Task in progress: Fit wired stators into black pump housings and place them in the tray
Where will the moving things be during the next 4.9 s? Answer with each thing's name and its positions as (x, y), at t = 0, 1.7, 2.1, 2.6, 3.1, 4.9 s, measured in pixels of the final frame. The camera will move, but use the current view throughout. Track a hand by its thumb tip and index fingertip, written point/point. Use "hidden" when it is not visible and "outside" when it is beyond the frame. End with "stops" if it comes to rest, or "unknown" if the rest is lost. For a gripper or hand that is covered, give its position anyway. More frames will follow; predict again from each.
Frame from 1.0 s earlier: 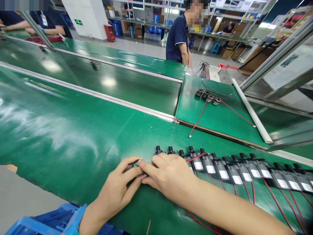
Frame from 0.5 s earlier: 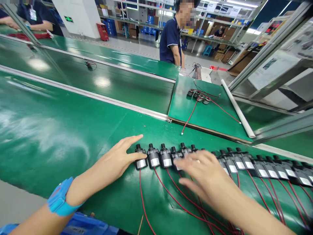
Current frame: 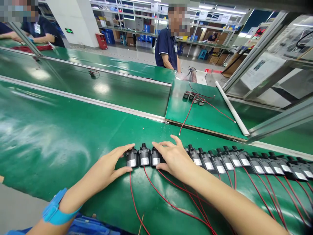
black pump housing with red wire: (132, 159) (183, 156) (172, 158) stops
black pump housing with red wire: (144, 157) (144, 157) (144, 157) (158, 174) (168, 196) (242, 155)
black pump housing with red wire: (156, 157) (264, 174) (260, 200) (250, 207) (242, 223) outside
left hand: (132, 166)/(134, 145) (217, 180)/(211, 188) (187, 179)/(185, 196) (189, 195)/(186, 180) (202, 212)/(208, 201) outside/(241, 232)
right hand: (157, 165)/(153, 144) (251, 170)/(252, 147) (221, 192)/(220, 172) (213, 202)/(214, 180) (210, 222)/(203, 195) outside

